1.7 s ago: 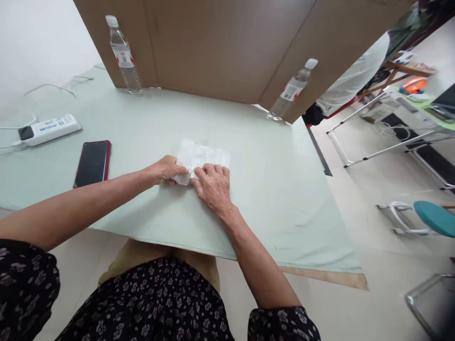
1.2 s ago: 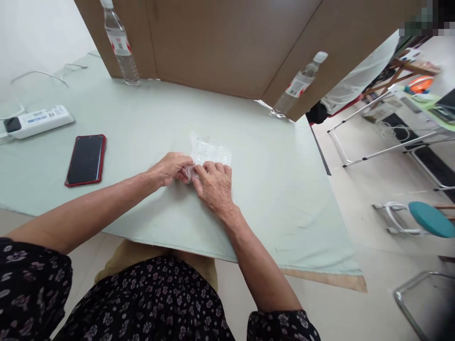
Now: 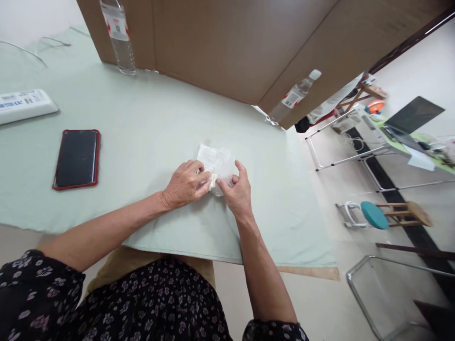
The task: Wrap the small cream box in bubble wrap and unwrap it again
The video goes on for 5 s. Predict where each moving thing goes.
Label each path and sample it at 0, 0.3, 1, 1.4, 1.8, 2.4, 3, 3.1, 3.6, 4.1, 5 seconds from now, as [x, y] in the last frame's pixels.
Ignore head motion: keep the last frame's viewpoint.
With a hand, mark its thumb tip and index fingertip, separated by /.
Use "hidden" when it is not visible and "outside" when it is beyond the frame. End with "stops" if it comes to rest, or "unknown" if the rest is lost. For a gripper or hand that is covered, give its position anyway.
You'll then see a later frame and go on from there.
bubble wrap sheet: [216, 167] [212, 163] [208, 159] [210, 165] [211, 160] [206, 186] [209, 178] [209, 177] [203, 182] stops
small cream box: hidden hidden hidden hidden hidden hidden [208, 180] [208, 180] [203, 185] [203, 189] [205, 186]
right hand: [218, 179]/[233, 161] [214, 172]/[229, 156] [206, 187]/[207, 160] [220, 169]/[224, 164] [206, 162]/[211, 164] [207, 196]/[205, 178] [216, 179]/[214, 185] [214, 183]/[212, 179] [203, 192]/[207, 183] [212, 181]/[209, 178] [213, 176]/[212, 163]

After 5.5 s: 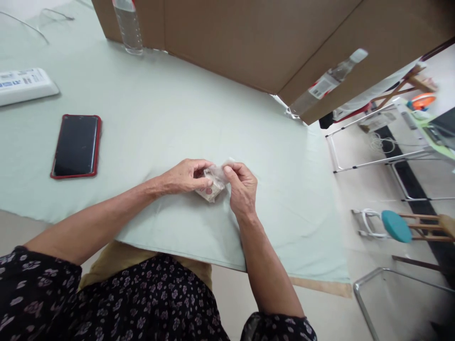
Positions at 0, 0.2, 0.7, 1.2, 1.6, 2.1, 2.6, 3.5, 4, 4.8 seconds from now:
bubble wrap sheet: [214, 181] [212, 180] [204, 173] [205, 170] [206, 169] [204, 170] [202, 169] [212, 176] [213, 181] [216, 173]
small cream box: [210, 189] [209, 186] [204, 175] [204, 171] [206, 170] [204, 171] [203, 169] [211, 180] [210, 188] [216, 176]
left hand: [212, 184]/[218, 176] [213, 178]/[217, 170] [206, 157]/[206, 163] [203, 164]/[207, 160] [203, 165]/[206, 154] [201, 162]/[205, 150] [197, 167]/[203, 150] [208, 187]/[220, 158] [213, 184]/[216, 160] [199, 159]/[195, 162]
right hand: [225, 165]/[222, 169] [224, 167]/[221, 169] [203, 179]/[203, 169] [209, 178]/[206, 168] [209, 178]/[204, 167] [205, 179]/[208, 162] [207, 181]/[208, 163] [235, 173]/[229, 172] [227, 179]/[227, 165] [261, 163]/[257, 157]

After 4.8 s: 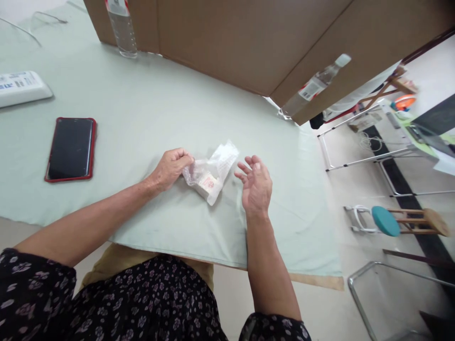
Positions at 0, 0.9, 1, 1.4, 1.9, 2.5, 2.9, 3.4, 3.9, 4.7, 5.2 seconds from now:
bubble wrap sheet: [212, 173] [218, 165] [217, 160] [214, 160] [211, 172] [214, 175] [214, 173] [212, 174] [213, 173] [210, 171] [216, 163]
small cream box: [206, 184] [206, 184] [206, 184] [206, 184] [206, 184] [257, 168] [274, 173] [263, 177] [237, 168] [213, 174] [213, 174]
left hand: [195, 159]/[191, 162] [195, 159]/[194, 164] [192, 159]/[191, 164] [192, 172]/[207, 150] [192, 197]/[195, 197] [200, 192]/[194, 181] [201, 187]/[200, 176] [203, 189]/[206, 165] [198, 189]/[203, 164] [199, 181]/[201, 164] [207, 190]/[206, 173]
right hand: [255, 162]/[251, 157] [240, 172]/[235, 171] [240, 174]/[236, 168] [218, 180]/[228, 160] [214, 210]/[211, 208] [252, 171]/[264, 160] [237, 177]/[245, 160] [250, 176]/[258, 163] [234, 174]/[243, 157] [222, 189]/[227, 169] [223, 188]/[220, 188]

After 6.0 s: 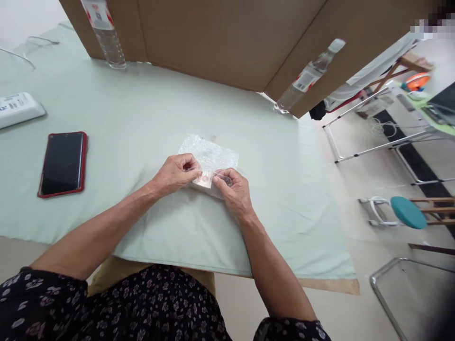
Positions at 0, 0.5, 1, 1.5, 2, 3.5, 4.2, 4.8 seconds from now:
bubble wrap sheet: [209, 164] [207, 166] [204, 162] [202, 161] [207, 162] [219, 165] [219, 172] [216, 163]
small cream box: [203, 179] [204, 182] hidden hidden hidden hidden [213, 183] hidden
left hand: [200, 173]/[193, 174] [199, 174]/[193, 176] [182, 172]/[185, 164] [183, 175]/[170, 168] [189, 171]/[182, 171] [201, 180]/[203, 180] [202, 180]/[208, 180] [204, 182]/[211, 182]
right hand: [214, 178]/[216, 180] [228, 179]/[224, 177] [197, 187]/[193, 178] [196, 185]/[193, 179] [195, 185]/[193, 181] [213, 187]/[205, 184] [223, 183]/[241, 166] [214, 172]/[228, 154]

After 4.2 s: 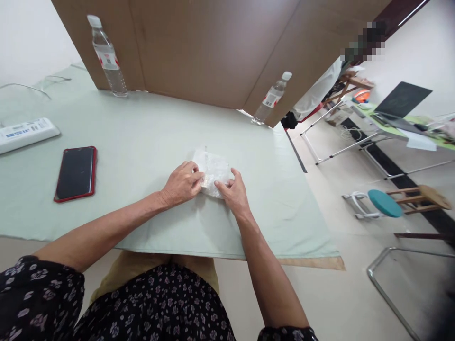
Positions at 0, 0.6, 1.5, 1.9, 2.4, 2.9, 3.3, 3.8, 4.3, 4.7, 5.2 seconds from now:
bubble wrap sheet: [212, 172] [208, 165] [205, 159] [205, 167] [203, 168] [204, 183] [198, 176] [198, 174] [198, 176] [198, 178] [197, 184]
small cream box: [208, 182] hidden hidden hidden hidden hidden [197, 180] [197, 178] [195, 184] stops
left hand: [197, 180]/[203, 180] [200, 182]/[206, 182] [203, 174]/[203, 166] [198, 180]/[204, 165] [198, 181]/[203, 176] [198, 181]/[197, 175] [201, 179]/[202, 175] [201, 179]/[202, 171] [203, 177]/[204, 171] [199, 178]/[203, 173] [198, 179]/[202, 175]
right hand: [216, 181]/[229, 168] [207, 172]/[218, 158] [200, 185]/[196, 163] [217, 169]/[223, 163] [198, 162]/[204, 165] [199, 191]/[197, 177] [201, 171]/[202, 178] [199, 189]/[205, 171] [199, 183]/[208, 161] [201, 179]/[207, 165] [203, 171]/[202, 173]

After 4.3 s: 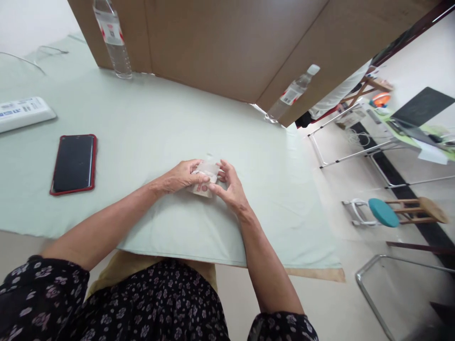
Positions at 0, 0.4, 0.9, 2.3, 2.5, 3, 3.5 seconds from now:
left hand: [212, 179]/[213, 171] [208, 180]/[211, 174] [206, 181]/[210, 176] [202, 177]/[206, 162] [202, 177]/[206, 161] [196, 169]/[200, 161] [193, 167]/[197, 162]
right hand: [207, 185]/[217, 160] [210, 180]/[215, 164] [212, 172]/[210, 174] [202, 186]/[202, 179] [203, 187]/[206, 177] [205, 188]/[205, 180] [206, 185]/[203, 180]

